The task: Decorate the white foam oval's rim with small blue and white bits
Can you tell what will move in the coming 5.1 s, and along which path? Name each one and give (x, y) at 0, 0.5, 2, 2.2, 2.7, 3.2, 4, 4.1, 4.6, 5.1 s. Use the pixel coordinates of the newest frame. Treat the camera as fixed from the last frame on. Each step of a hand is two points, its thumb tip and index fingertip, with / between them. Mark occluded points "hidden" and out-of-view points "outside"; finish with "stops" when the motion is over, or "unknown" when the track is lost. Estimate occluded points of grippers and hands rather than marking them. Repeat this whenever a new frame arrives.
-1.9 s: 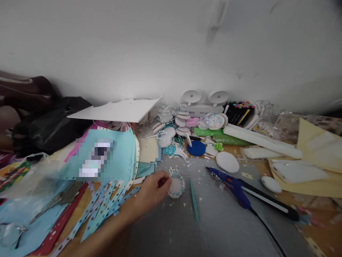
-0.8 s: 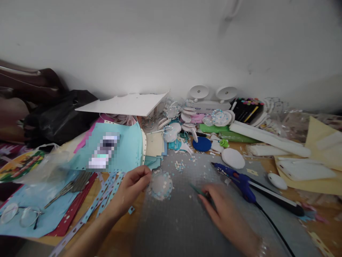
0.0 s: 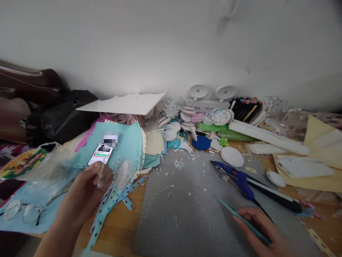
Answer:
white foam oval with blue and white decorated rings: (123, 174) (181, 192) (172, 191) (175, 195) (179, 193) (178, 192) (180, 194) (179, 191) (165, 177) (173, 181)
teal tweezers: (243, 221) (227, 186) (215, 178) (215, 178) (215, 178) (212, 179) (218, 182) (213, 183) (207, 186) (215, 183)
left hand: (106, 168)/(96, 180) (177, 182)/(173, 189) (166, 173)/(158, 181) (175, 183)/(165, 190) (180, 184)/(168, 192) (106, 148)/(109, 144) (175, 177)/(174, 183) (171, 173)/(170, 180) (157, 161)/(157, 165) (170, 176)/(167, 172)
right hand: (237, 217)/(237, 214) (219, 188)/(214, 185) (205, 178)/(207, 178) (205, 178)/(206, 176) (205, 177)/(208, 176) (203, 179)/(205, 178) (209, 181)/(211, 182) (206, 183)/(207, 184) (200, 187)/(201, 188) (206, 185)/(205, 183)

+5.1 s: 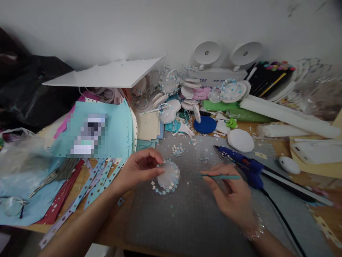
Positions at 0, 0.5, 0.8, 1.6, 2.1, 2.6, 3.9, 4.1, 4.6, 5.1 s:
white foam oval with blue and white decorated rings: (167, 176) (164, 183) (158, 168) (173, 189) (158, 194) (108, 227) (180, 215) stops
teal tweezers: (220, 177) (218, 176) (212, 179) (200, 185) (219, 163) (218, 162) (209, 189) (224, 180) (211, 176) (204, 184)
left hand: (164, 170)/(161, 164) (161, 164)/(156, 164) (151, 148)/(146, 151) (164, 162)/(162, 164) (148, 163)/(150, 161) (123, 184)/(136, 175) (183, 186)/(184, 184) (165, 161)/(167, 169) (154, 151)/(157, 143) (148, 151)/(156, 154)
right hand: (207, 177)/(208, 176) (206, 176)/(207, 175) (199, 180)/(201, 179) (189, 193)/(189, 197) (208, 164)/(207, 167) (208, 160)/(207, 166) (203, 177)/(181, 172) (208, 166)/(193, 165) (211, 163)/(202, 177) (190, 180)/(190, 180)

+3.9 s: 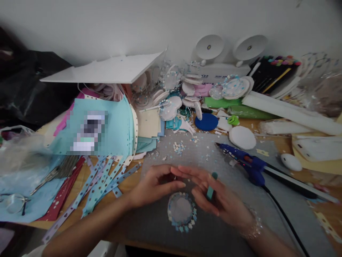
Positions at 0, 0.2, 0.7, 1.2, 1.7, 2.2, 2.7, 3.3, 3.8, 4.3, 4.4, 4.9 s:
teal tweezers: (212, 186) (227, 177) (213, 174) (205, 181) (195, 178) (211, 180) (207, 188) (210, 189) (210, 186) (216, 175) stops
left hand: (184, 183)/(185, 181) (166, 158)/(168, 166) (155, 149)/(158, 140) (149, 148)/(157, 152) (156, 150)/(157, 150) (169, 167)/(172, 167) (174, 177)/(177, 180) (176, 178)/(179, 183) (177, 180)/(182, 184) (114, 148)/(114, 136) (86, 137)/(84, 128) (94, 136)/(76, 127)
right hand: (205, 174)/(182, 169) (210, 163)/(194, 162) (213, 160)/(204, 174) (192, 177)/(192, 177) (189, 176)/(192, 180) (203, 178)/(214, 186) (202, 191)/(213, 197) (204, 190)/(215, 195) (204, 183)/(216, 189) (214, 171)/(223, 178) (214, 172)/(222, 178) (210, 172)/(221, 178)

